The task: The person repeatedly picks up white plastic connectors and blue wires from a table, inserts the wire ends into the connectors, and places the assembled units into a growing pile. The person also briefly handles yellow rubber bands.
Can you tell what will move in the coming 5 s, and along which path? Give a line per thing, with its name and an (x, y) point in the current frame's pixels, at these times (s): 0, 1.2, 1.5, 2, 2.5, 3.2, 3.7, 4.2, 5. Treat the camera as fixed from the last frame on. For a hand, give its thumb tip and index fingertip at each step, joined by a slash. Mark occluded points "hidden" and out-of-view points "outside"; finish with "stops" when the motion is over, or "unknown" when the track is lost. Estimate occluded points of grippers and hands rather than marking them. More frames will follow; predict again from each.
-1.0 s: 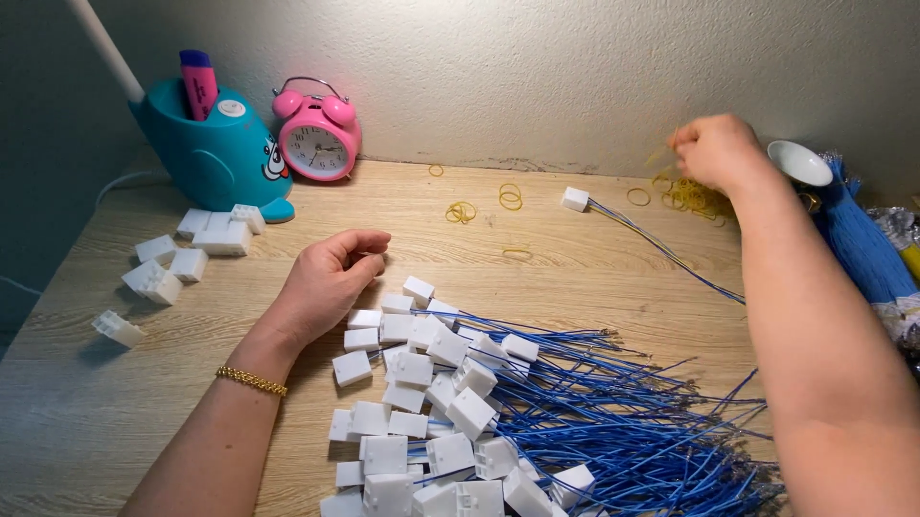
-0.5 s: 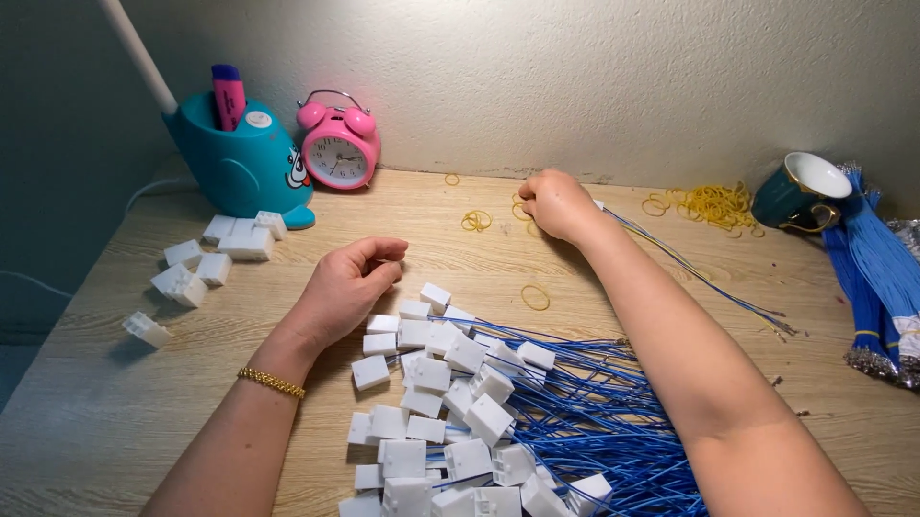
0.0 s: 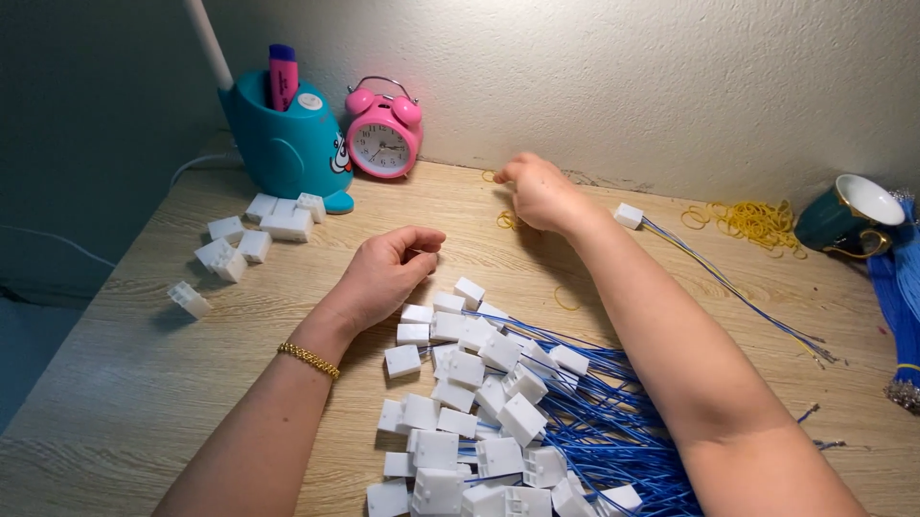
small yellow rubber band: (489, 175) (536, 187) (567, 189) (621, 194) (621, 194) (621, 194) (603, 184) hidden hidden
small bunch of yellow rubber bands: (507, 220) (507, 220) (507, 220) (507, 220) (576, 280) hidden hidden hidden hidden
yellow rubber band: (568, 297) (568, 297) (568, 297) (568, 297) (568, 297) (568, 297) (568, 297) (582, 247) hidden
left hand: (431, 259)/(445, 237) (430, 262)/(446, 238) (433, 260)/(448, 238) (435, 261)/(450, 237) (436, 259)/(449, 237) (432, 259)/(445, 236) (433, 259)/(449, 239) (434, 258)/(447, 238) (436, 408)/(428, 305)
right hand: (521, 190)/(501, 186) (544, 207)/(527, 209) (569, 196)/(552, 195) (587, 306)/(575, 244) (544, 284)/(545, 279) (684, 184)/(688, 176) (609, 175)/(615, 183) (559, 243)/(552, 234) outside

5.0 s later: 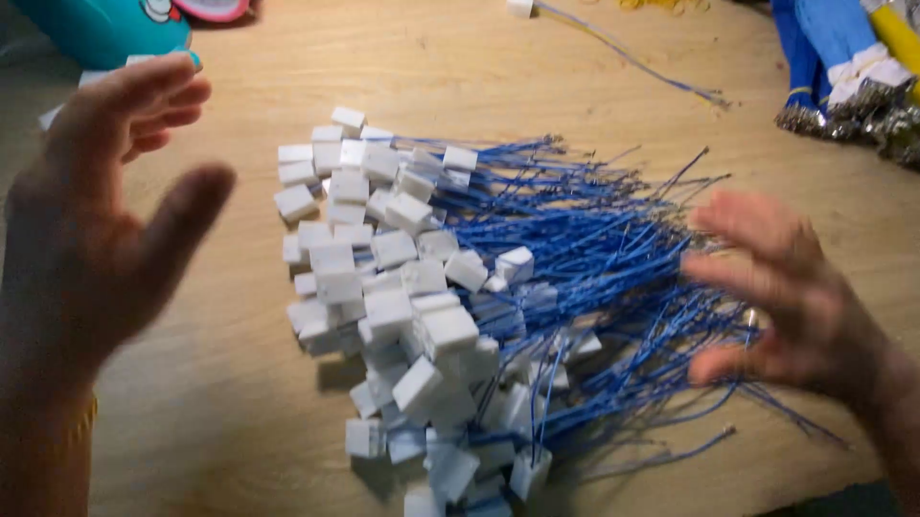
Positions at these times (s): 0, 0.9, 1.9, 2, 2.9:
pile of white connectors with blue wires: (482, 294) (493, 233) (480, 177) (483, 178) (501, 189)
yellow rubber band: hidden hidden (564, 194) (562, 194) outside
left hand: (225, 171)/(182, 70) (425, 398)/(435, 335) (554, 294)/(559, 216) (554, 294)/(562, 217) (564, 298)/(579, 226)
right hand: (691, 383)/(687, 268) (502, 347)/(478, 318) (574, 190)/(576, 192) (572, 186)/(573, 192) outside/(737, 5)

